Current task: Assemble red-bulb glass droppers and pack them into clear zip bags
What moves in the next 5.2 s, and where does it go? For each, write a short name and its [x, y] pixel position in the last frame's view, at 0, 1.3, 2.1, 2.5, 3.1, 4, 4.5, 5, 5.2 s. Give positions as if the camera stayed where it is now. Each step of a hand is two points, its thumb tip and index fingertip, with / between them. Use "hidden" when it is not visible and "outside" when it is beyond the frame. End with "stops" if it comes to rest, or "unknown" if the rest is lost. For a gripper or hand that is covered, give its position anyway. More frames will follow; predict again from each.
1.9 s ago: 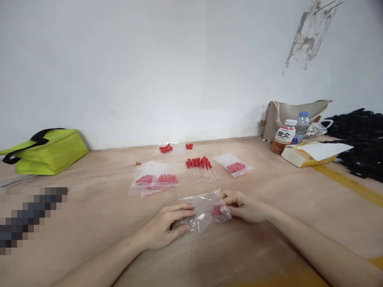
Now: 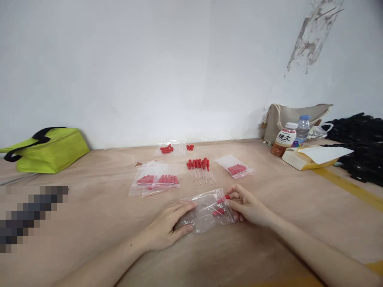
red-bulb glass dropper: [214, 203] [208, 211] hidden hidden hidden hidden hidden hidden hidden
red-bulb glass dropper: hidden [220, 164] [219, 199] [207, 207] [207, 207] hidden hidden hidden hidden
red-bulb glass dropper: hidden hidden [215, 172] [215, 172] [216, 180] [217, 197] [212, 203] [212, 199] [209, 203]
left hand: [191, 227]/[198, 205] [191, 228]/[200, 213] [192, 227]/[200, 207] [193, 228]/[201, 211] [192, 228]/[201, 211] [192, 228]/[200, 206] stops
right hand: [224, 200]/[227, 196] [221, 151]/[220, 153] [225, 196]/[230, 194] [225, 190]/[224, 192] unknown

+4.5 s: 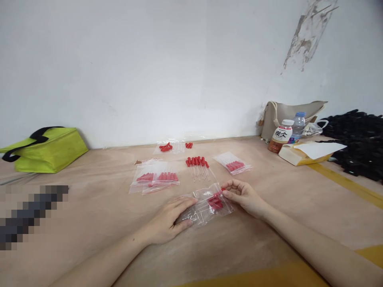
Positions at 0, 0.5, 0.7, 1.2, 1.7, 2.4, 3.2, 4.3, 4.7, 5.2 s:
clear zip bag: [206, 205] [206, 204] [206, 206] [207, 206] [205, 205] [209, 206] [207, 205] [218, 202] [236, 159] [229, 162]
red-bulb glass dropper: hidden hidden hidden hidden hidden [234, 181] [217, 194] hidden hidden hidden
left hand: [192, 222]/[200, 201] [192, 222]/[199, 202] [192, 221]/[198, 202] [192, 222]/[201, 206] [190, 223]/[189, 214] [191, 222]/[199, 204] [192, 222]/[199, 203] [191, 223]/[199, 201] [186, 208]/[190, 196] [142, 160]/[140, 164]
right hand: [225, 192]/[223, 187] [221, 188]/[218, 182] [220, 191]/[220, 186] [222, 189]/[221, 180] [211, 169]/[210, 164] [231, 177]/[239, 169] [223, 191]/[224, 187] [225, 183]/[224, 188] [248, 155]/[245, 156] [236, 164]/[242, 165]

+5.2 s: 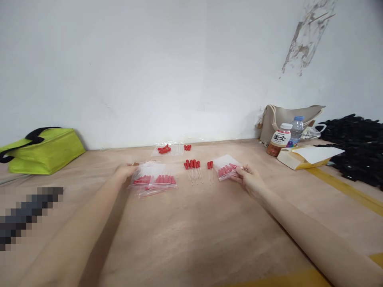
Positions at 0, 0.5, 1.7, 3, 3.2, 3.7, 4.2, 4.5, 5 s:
clear zip bag: hidden [138, 162] [172, 213] [156, 152] [164, 168] [192, 226] [189, 230] stops
red-bulb glass dropper: hidden hidden hidden [234, 187] [236, 188] [232, 192] [225, 199] [215, 206] [206, 220]
left hand: [140, 163]/[138, 166] [136, 151]/[134, 149] [189, 196]/[186, 187] [149, 156]/[148, 158] [158, 153]/[156, 156] [192, 211]/[198, 203] [189, 241]/[199, 221] [191, 241]/[202, 218] [190, 240]/[201, 215]
right hand: [234, 168]/[240, 169] [238, 167]/[247, 164] [211, 169]/[212, 166] [230, 181]/[237, 166] [233, 178]/[238, 168] [233, 179]/[233, 176] [226, 184]/[225, 181] [220, 197]/[217, 194] [215, 218]/[216, 212]

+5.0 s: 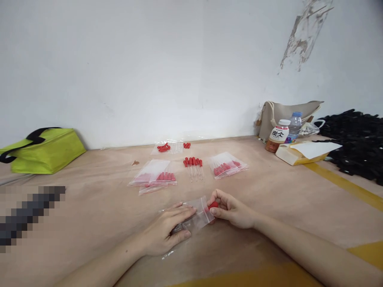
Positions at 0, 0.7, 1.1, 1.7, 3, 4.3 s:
clear zip bag: [187, 222] [201, 215] [202, 215] [199, 208] [198, 207] [193, 201]
red-bulb glass dropper: hidden hidden hidden [228, 178] [192, 203] [192, 203]
left hand: [189, 234]/[199, 210] [182, 226]/[195, 216] [183, 230]/[195, 216] [183, 221]/[191, 205] [181, 220]/[189, 206] [177, 210]/[183, 200]
right hand: [213, 212]/[214, 207] [218, 188]/[214, 190] [203, 166]/[202, 161] [229, 169]/[232, 160] [214, 190]/[212, 192] [206, 164]/[206, 157]

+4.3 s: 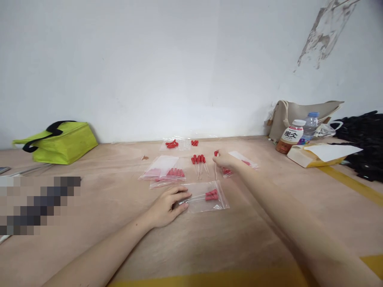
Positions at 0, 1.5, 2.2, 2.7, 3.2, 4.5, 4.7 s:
red-bulb glass dropper: [216, 163] [209, 192] [201, 191] [201, 191] [201, 191] hidden hidden
red-bulb glass dropper: hidden hidden hidden hidden [220, 159] [210, 188] [205, 194]
right hand: [215, 161]/[215, 155] [220, 191]/[222, 188] [221, 180]/[220, 184] [204, 160]/[206, 157] [218, 157]/[217, 152] [219, 186]/[218, 180] [218, 188]/[217, 177]

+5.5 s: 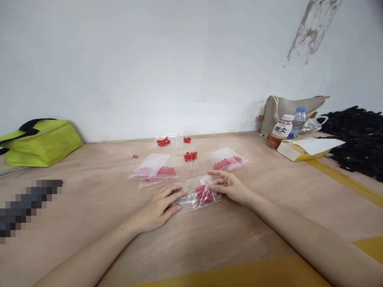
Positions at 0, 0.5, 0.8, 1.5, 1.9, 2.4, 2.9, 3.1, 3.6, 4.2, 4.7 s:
red-bulb glass dropper: hidden hidden hidden [196, 161] [208, 152] [222, 173] [197, 191] hidden hidden hidden hidden
red-bulb glass dropper: hidden hidden hidden hidden hidden hidden hidden hidden hidden [218, 159] [221, 174]
right hand: [212, 187]/[208, 174] [212, 186]/[207, 174] [212, 186]/[206, 174] [195, 158]/[197, 156] [206, 150]/[206, 143] [224, 169]/[229, 164] [211, 186]/[210, 185] [213, 184]/[211, 183] unknown

